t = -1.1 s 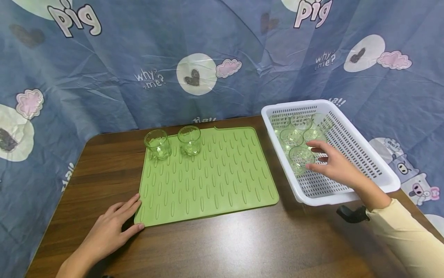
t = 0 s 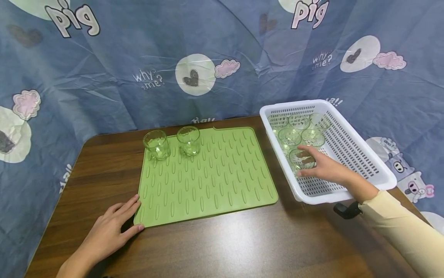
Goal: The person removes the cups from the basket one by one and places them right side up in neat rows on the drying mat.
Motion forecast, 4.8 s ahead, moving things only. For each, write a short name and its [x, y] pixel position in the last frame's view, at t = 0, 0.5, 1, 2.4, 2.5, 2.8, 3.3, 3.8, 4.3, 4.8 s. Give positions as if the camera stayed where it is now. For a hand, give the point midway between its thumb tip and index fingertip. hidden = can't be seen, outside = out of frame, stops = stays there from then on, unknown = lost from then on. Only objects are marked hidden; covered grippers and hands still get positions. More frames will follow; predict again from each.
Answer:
clear green glass cup: [300, 161] [301, 161] [300, 162] [316, 150] [318, 151] [320, 148] [309, 141] [272, 123] [226, 115] [221, 114]
right hand: [289, 159] [289, 160] [287, 161] [304, 147] [305, 147] [306, 145] [293, 137] [257, 118] [213, 109] [210, 105]

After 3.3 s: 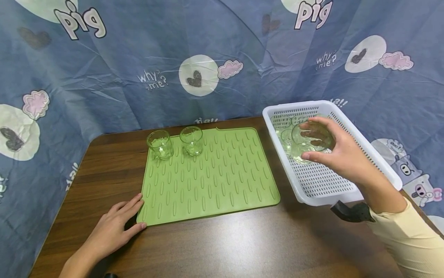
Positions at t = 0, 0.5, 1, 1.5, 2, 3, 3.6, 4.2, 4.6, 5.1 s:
clear green glass cup: [311, 141] [273, 123] [228, 115] [224, 114] [224, 125] [222, 136] stops
right hand: [295, 137] [258, 118] [216, 109] [213, 106] [215, 117] [212, 128] stops

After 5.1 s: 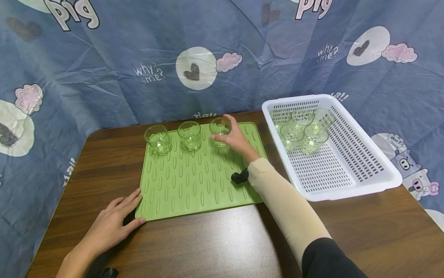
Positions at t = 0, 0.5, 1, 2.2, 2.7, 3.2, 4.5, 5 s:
right hand: [211, 124] [213, 110] [212, 120] [310, 109] [309, 125] [306, 131] stops

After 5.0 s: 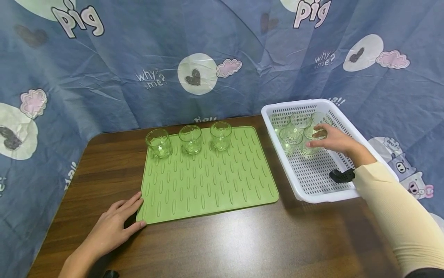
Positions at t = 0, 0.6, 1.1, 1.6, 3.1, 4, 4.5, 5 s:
clear green glass cup: [314, 141] [318, 140] [329, 128] [331, 124] [260, 110] [248, 125] [247, 131] [247, 133]
right hand: [302, 136] [307, 135] [318, 122] [320, 116] [249, 102] [239, 116] [240, 124] [240, 125]

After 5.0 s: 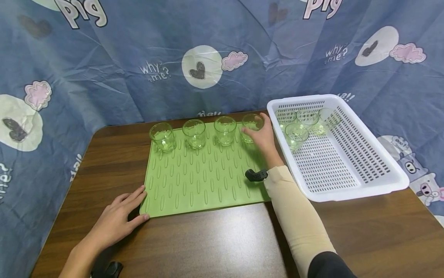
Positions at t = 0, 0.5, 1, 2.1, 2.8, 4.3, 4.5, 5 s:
right hand: [245, 120] [241, 121] [242, 120] [241, 121] [242, 122] [212, 140] [212, 145] [239, 135]

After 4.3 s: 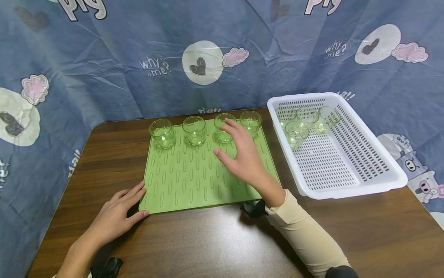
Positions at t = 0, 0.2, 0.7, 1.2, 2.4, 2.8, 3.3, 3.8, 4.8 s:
right hand: [212, 137] [212, 141] [239, 132] [261, 126] [323, 104] [319, 110] [316, 113] [316, 115] [317, 118]

